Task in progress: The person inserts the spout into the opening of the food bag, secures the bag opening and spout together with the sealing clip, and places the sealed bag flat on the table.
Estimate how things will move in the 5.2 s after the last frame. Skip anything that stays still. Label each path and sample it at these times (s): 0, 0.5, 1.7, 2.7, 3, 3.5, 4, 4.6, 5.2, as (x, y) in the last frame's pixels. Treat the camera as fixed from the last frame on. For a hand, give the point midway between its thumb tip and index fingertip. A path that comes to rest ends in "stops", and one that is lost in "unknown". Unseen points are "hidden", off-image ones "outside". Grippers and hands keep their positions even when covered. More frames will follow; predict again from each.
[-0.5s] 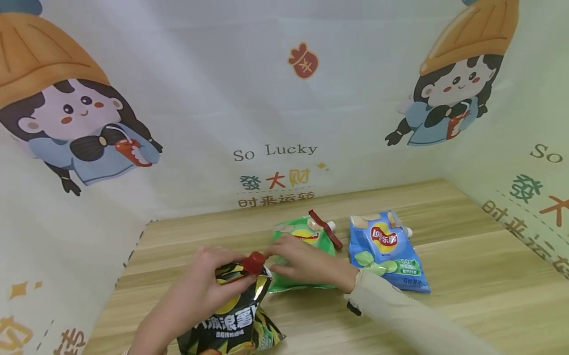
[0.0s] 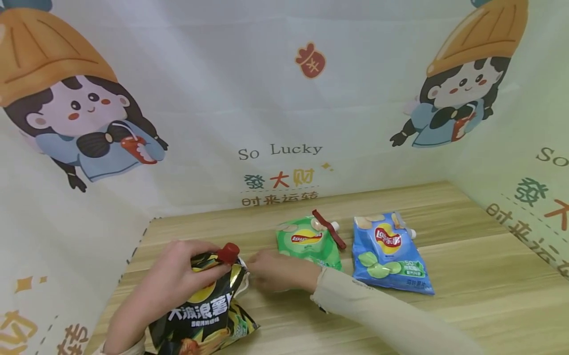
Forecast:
black chip bag: (201, 311) (205, 312) (272, 303) (274, 302) (276, 301) (277, 302) (280, 305) stops
red-capped spout: (228, 254) (235, 258) (301, 257) (300, 256) (299, 249) (298, 246) (306, 253) (306, 254) (311, 252)
white sealing clip: hidden hidden (325, 236) (319, 246) (309, 256) (298, 251) (301, 256) (303, 260) (314, 261)
left hand: (229, 257) (235, 259) (296, 261) (296, 256) (295, 252) (295, 248) (300, 253) (300, 253) (301, 247)
right hand: (245, 269) (249, 267) (324, 241) (324, 246) (310, 260) (304, 261) (298, 249) (297, 251) (300, 242)

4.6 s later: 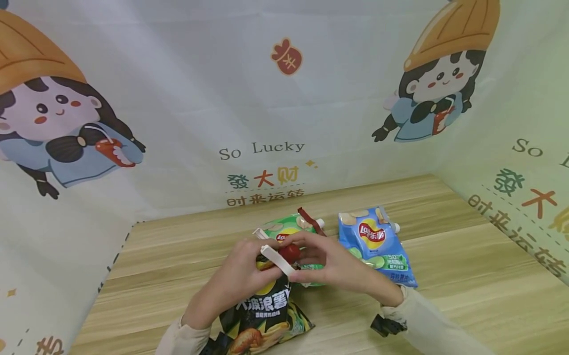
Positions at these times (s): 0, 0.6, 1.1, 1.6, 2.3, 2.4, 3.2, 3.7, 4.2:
black chip bag: (262, 309) (264, 306) (269, 308) (275, 309) (277, 311) (277, 310) (279, 305) stops
red-capped spout: (289, 253) (295, 251) (300, 250) (306, 251) (298, 252) stops
white sealing clip: (281, 260) (293, 261) (294, 259) (298, 256) (295, 258) (296, 258) (297, 253) (287, 251) (291, 248)
right hand: (279, 251) (282, 241) (283, 239) (286, 239) (281, 249) (282, 251) (283, 244) (279, 243) (290, 240)

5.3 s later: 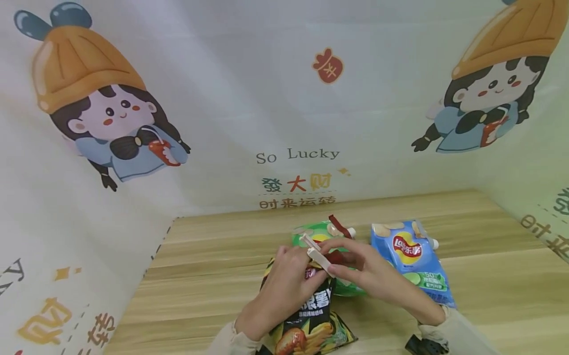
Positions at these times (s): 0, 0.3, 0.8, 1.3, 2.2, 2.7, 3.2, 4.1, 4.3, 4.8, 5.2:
black chip bag: (308, 310) (306, 312) (305, 309) (303, 303) (311, 303) (306, 298) (298, 297) (306, 305) (304, 308) (304, 314) (303, 315)
left hand: (319, 259) (316, 259) (314, 251) (308, 247) (311, 244) (303, 244) (304, 248) (302, 251) (303, 252) stops
right hand: (315, 254) (316, 247) (313, 251) (313, 251) (317, 249) (318, 247) (313, 247) (308, 255) (308, 257) (302, 260) (302, 264)

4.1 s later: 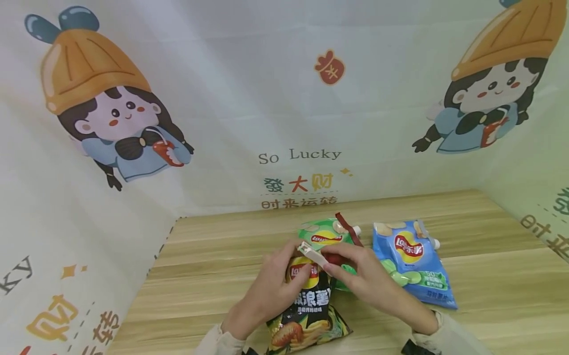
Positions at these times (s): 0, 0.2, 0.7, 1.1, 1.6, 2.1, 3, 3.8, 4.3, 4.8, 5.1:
black chip bag: (308, 303) (306, 305) (306, 311) (306, 312) (306, 312) (308, 308) (310, 313) (311, 311) (309, 314) (309, 316) (305, 313)
white sealing clip: (320, 260) (320, 264) (319, 264) (319, 264) (318, 264) (316, 262) (317, 266) (320, 263) (328, 277) stops
right hand: (310, 253) (310, 255) (304, 258) (304, 262) (302, 261) (302, 259) (305, 263) (306, 251) stops

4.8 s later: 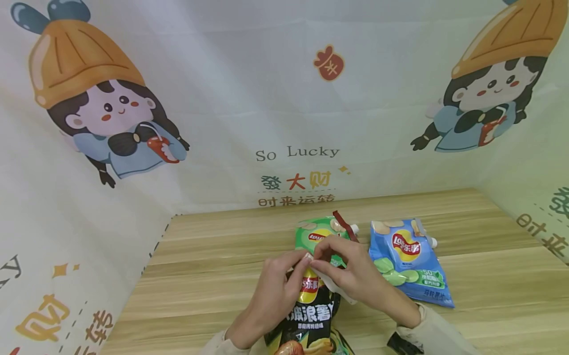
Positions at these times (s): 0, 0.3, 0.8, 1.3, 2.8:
black chip bag: (307, 316) (303, 313) (294, 310) (284, 315) hidden
white sealing clip: (328, 280) (326, 279) (316, 271) (309, 276) hidden
left hand: (306, 254) (303, 250) (295, 250) (273, 261) unknown
right hand: (304, 256) (302, 253) (303, 267) (299, 271) unknown

